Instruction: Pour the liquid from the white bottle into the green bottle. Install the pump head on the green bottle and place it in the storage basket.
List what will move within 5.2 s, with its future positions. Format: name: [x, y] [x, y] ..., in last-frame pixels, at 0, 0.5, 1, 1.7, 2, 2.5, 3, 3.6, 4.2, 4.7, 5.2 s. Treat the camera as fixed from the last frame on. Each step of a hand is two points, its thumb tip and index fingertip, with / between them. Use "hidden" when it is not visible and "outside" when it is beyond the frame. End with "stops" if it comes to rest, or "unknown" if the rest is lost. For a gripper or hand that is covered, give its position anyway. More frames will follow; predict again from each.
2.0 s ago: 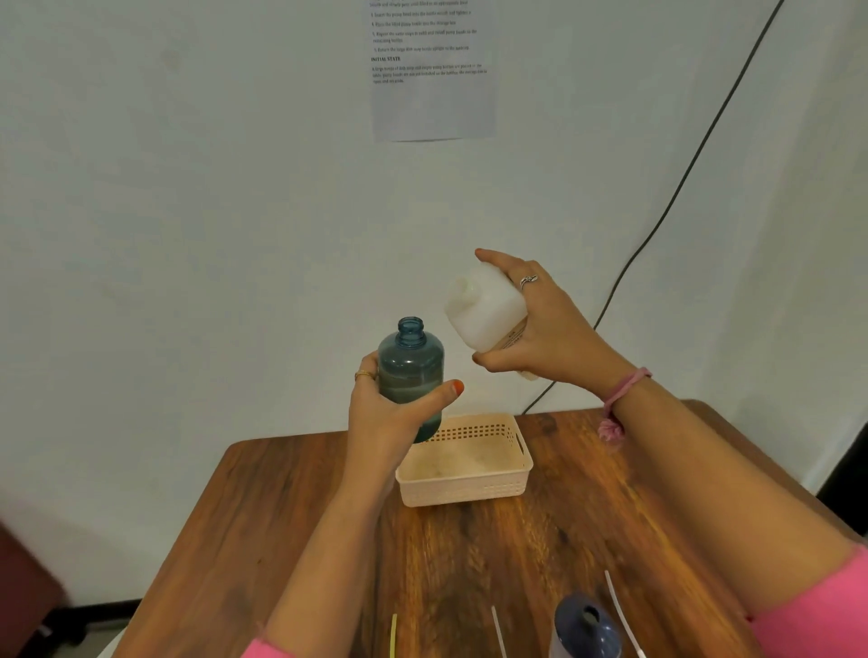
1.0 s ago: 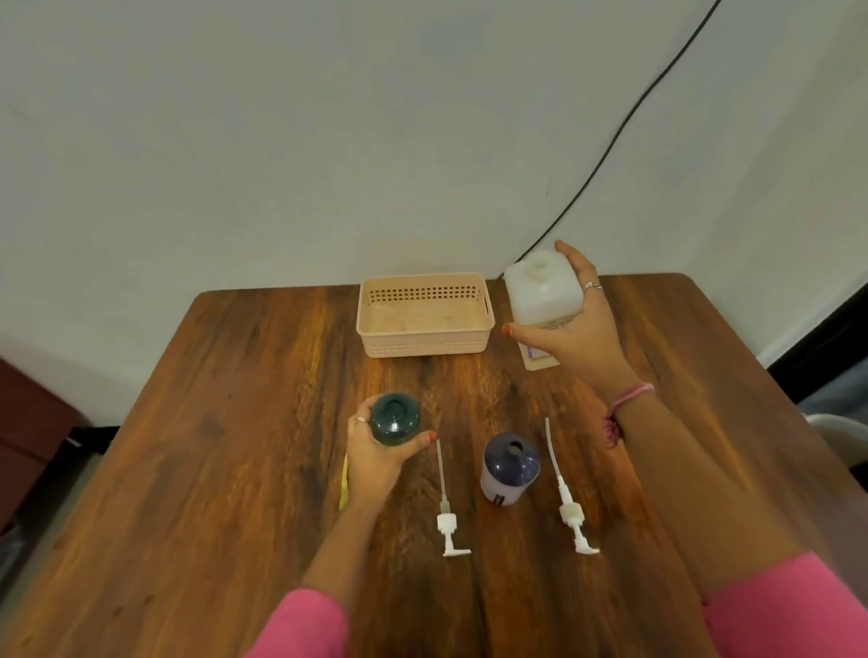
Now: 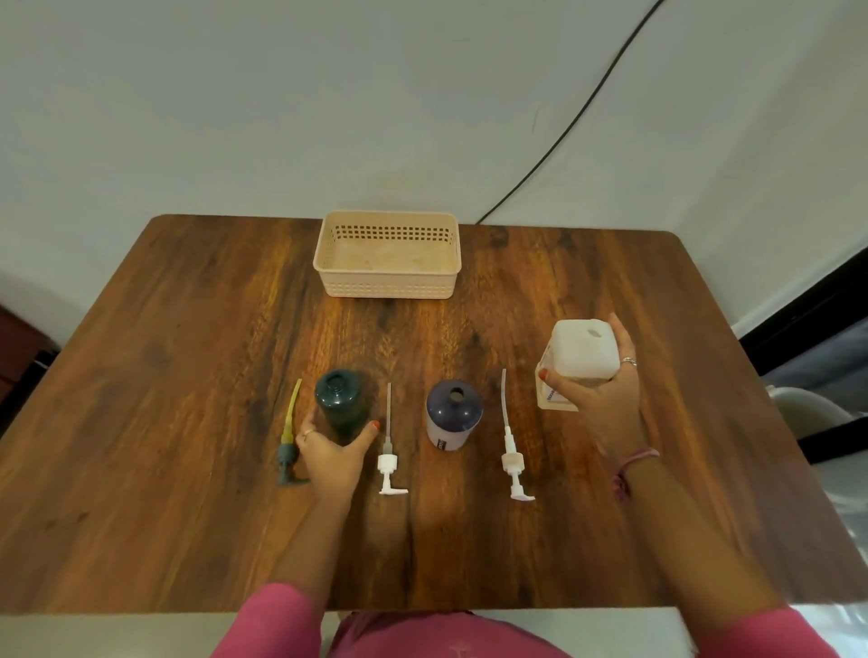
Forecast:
green translucent bottle: [343, 402] [339, 404] [339, 404] [339, 404] [339, 404] [337, 398] [324, 367] [330, 251] [340, 157] [357, 123] [364, 104]
white square bottle: [576, 362] [582, 414] [562, 412] stops
green pump head with yellow tube: [287, 446] [287, 446] [287, 446] [277, 418] [312, 342] [404, 332] [429, 276] [466, 67] outside outside outside
left hand: [376, 424]/[315, 408] [390, 440]/[326, 430] [358, 445]/[300, 429] [288, 420]/[278, 423] [317, 378]/[312, 367] [356, 433]/[336, 376] [357, 393]/[327, 349] [369, 287]/[324, 235] [392, 198]/[328, 136] [410, 158]/[335, 91] [422, 139]/[346, 71]
right hand: [547, 372]/[606, 320] [555, 431]/[605, 378] [573, 406]/[631, 351] [338, 406]/[321, 373] [291, 400]/[283, 352] [377, 330]/[392, 307] [403, 282]/[421, 266] [446, 43]/[464, 53] outside outside outside

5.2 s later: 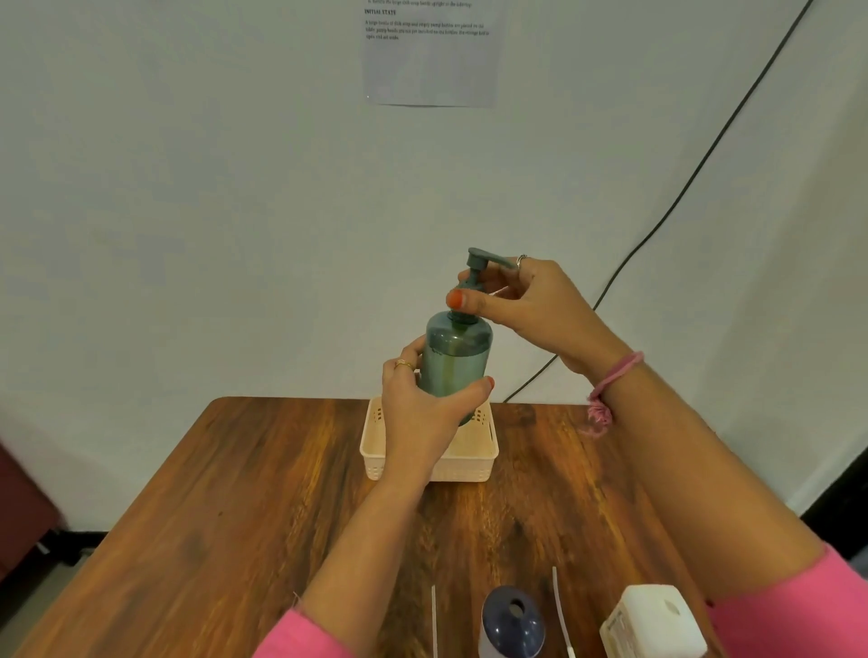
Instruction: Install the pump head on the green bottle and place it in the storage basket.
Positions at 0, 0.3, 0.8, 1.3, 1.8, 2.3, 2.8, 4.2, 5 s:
green translucent bottle: [454, 361] [452, 356] [443, 360] [429, 370] [419, 371] [411, 369] [408, 375] [408, 374] [399, 378]
green pump head with yellow tube: [472, 279] [467, 281] [459, 286] [444, 297] [429, 298] [418, 293] [419, 298] [418, 303] [411, 311]
left hand: [492, 378]/[435, 332] [490, 373]/[433, 329] [481, 376]/[423, 332] [468, 383]/[410, 341] [455, 387]/[400, 344] [446, 382]/[396, 344] [444, 386]/[394, 344] [443, 390]/[393, 348] [440, 393]/[388, 357]
right hand: [453, 292]/[459, 276] [462, 309]/[458, 283] [435, 308]/[445, 287] [418, 318]/[430, 298] [422, 326]/[410, 295] [405, 320]/[403, 293] [394, 321]/[399, 299] [400, 323]/[392, 306] [387, 326]/[407, 321]

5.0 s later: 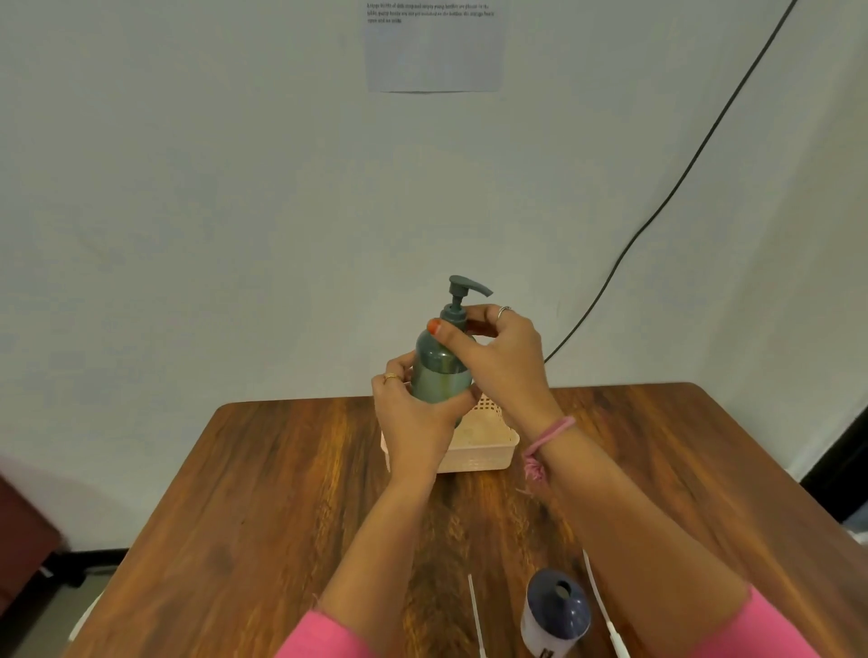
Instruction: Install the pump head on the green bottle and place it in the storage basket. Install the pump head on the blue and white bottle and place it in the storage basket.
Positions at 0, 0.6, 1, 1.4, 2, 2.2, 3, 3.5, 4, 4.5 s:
green translucent bottle: [439, 373] [438, 377] [432, 376] [431, 371] [416, 374] [414, 385] [410, 425] stops
green pump head with yellow tube: [456, 304] [442, 309] [439, 308] [437, 305] [424, 323] [418, 344] [414, 398] stops
white pump head with straight tube: [477, 625] [477, 625] [477, 625] [477, 625] [477, 625] [477, 625] [477, 625] [477, 625] outside [513, 618]
left hand: [483, 385]/[424, 352] [465, 411]/[441, 372] [463, 404]/[432, 367] [457, 398]/[432, 363] [429, 416]/[395, 374] [369, 423]/[357, 405] [333, 468]/[334, 454] [358, 487]/[360, 470] [414, 561]/[416, 542] [443, 576]/[449, 543]
right hand: [431, 321]/[446, 314] [429, 329]/[427, 314] [423, 325]/[427, 308] [408, 340]/[427, 299] [398, 373]/[423, 337] [398, 388]/[419, 354] [398, 429]/[421, 406] [420, 429]/[431, 415] outside [513, 647]/[493, 634]

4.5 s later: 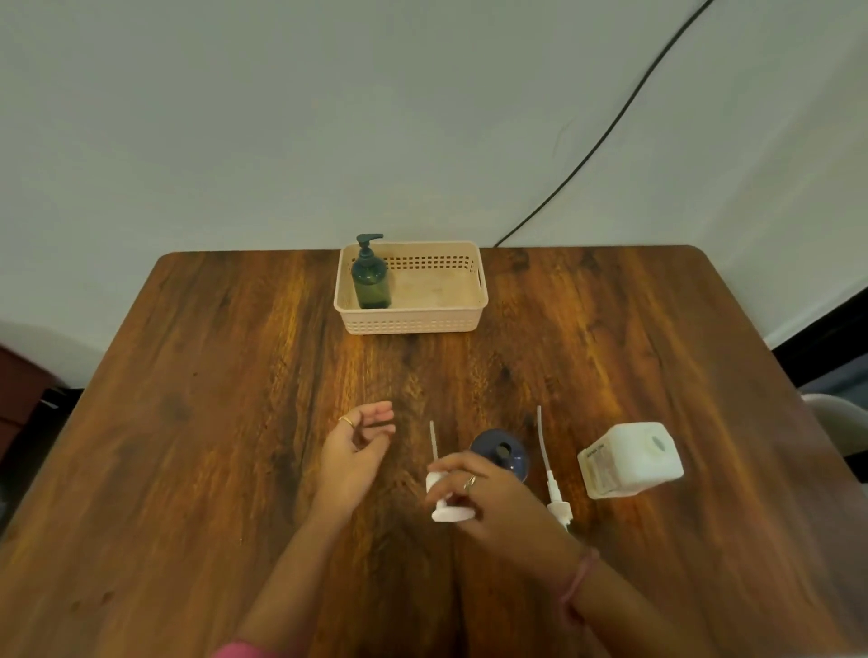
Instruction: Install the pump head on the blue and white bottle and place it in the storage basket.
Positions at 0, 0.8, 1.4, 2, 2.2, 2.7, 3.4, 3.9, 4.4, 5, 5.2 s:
blue and white bottle: [499, 456] [489, 453] [493, 376] [512, 322] [511, 314] [505, 296] [487, 293] [449, 286] [450, 289] [443, 286] [440, 273]
white pump head with straight tube: [439, 486] [620, 373] [689, 206] [572, 227] [558, 234] [553, 211] [525, 206] [479, 215] [469, 199] [461, 208] [450, 204]
left hand: [384, 436]/[391, 408] [528, 489]/[482, 429] [549, 401]/[489, 336] [581, 347]/[508, 272] [582, 335]/[506, 258] [572, 314]/[509, 243] [547, 308]/[485, 236] [510, 292]/[436, 243] [487, 367]/[450, 285] [474, 341]/[440, 287] [464, 325]/[429, 274]
right hand: [441, 504]/[424, 493] [626, 374]/[621, 345] [694, 202]/[686, 174] [563, 233]/[546, 203] [543, 250]/[532, 231] [515, 248]/[535, 223] [488, 234]/[501, 188] [446, 233]/[468, 204] [458, 231]/[437, 179] [449, 232]/[453, 198] [430, 291]/[480, 212]

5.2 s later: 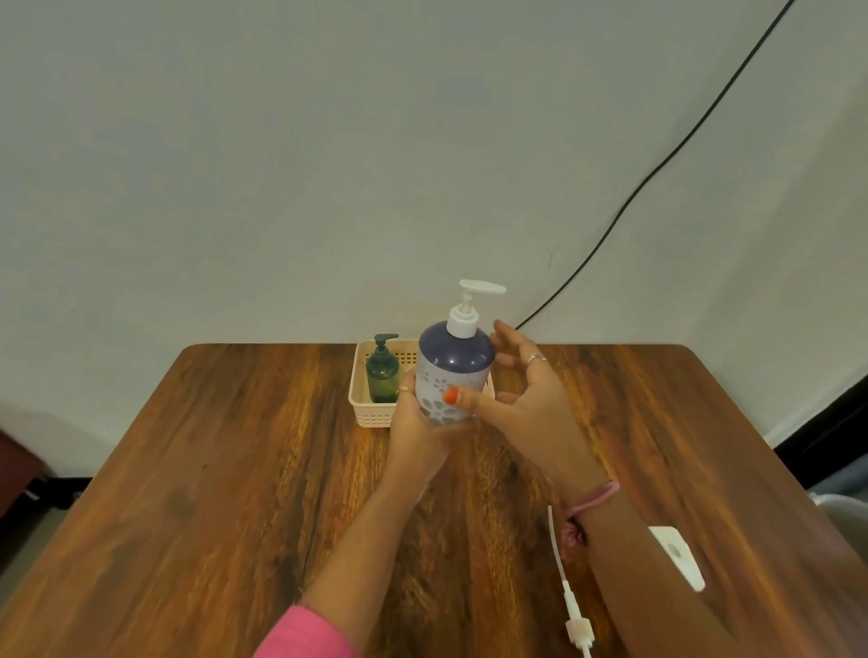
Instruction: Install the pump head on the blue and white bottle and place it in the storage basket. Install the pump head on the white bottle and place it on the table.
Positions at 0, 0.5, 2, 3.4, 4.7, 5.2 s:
white square bottle: [677, 556] [677, 556] hidden [716, 569] [673, 455] [693, 453]
blue and white bottle: [453, 372] [451, 354] [450, 372] stops
white pump head with straight tube: [464, 313] [461, 306] [452, 347] stops
white pump head with curved tube: [578, 625] [578, 625] [578, 625] [697, 493] [630, 341] [640, 345]
left hand: [476, 421]/[445, 373] [470, 394]/[439, 351] [418, 398]/[421, 385] [681, 613]/[640, 524] [619, 452]/[568, 386] [638, 443]/[576, 373]
right hand: [452, 393]/[491, 323] [433, 367]/[474, 328] [463, 379]/[475, 355] [676, 498]/[674, 480] [638, 367]/[615, 330] [635, 375]/[634, 345]

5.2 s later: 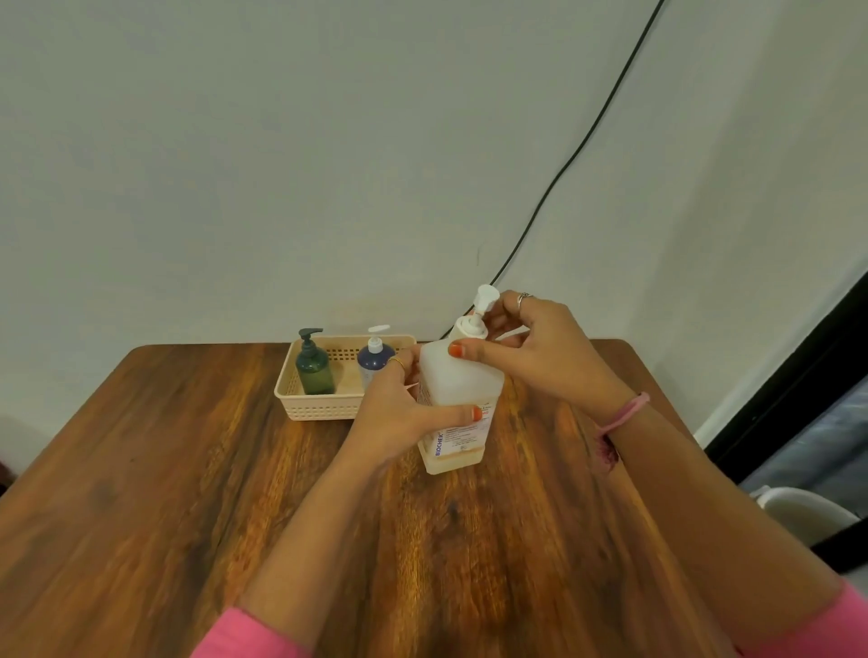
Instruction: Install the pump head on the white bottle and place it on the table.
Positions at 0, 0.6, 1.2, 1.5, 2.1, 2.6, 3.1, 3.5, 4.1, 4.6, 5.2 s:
white square bottle: [458, 403] [461, 408] [464, 408] [466, 409] [456, 408] [456, 404] [458, 408] [456, 410] [457, 411] [460, 414] [462, 420]
left hand: [479, 412]/[441, 351] [480, 420]/[445, 355] [489, 421]/[451, 356] [491, 423]/[455, 355] [480, 424]/[446, 357] [479, 419]/[444, 353] [483, 422]/[453, 356] [481, 424]/[450, 357] [481, 426]/[446, 358] [483, 427]/[450, 364] [479, 437]/[450, 371]
right hand: [455, 344]/[465, 319] [472, 330]/[459, 307] [476, 341]/[467, 313] [474, 354]/[471, 315] [453, 368]/[459, 321] [458, 356]/[455, 309] [446, 355]/[465, 323] [444, 362]/[464, 324] [457, 359]/[454, 322] [438, 361]/[467, 327] [471, 362]/[459, 318]

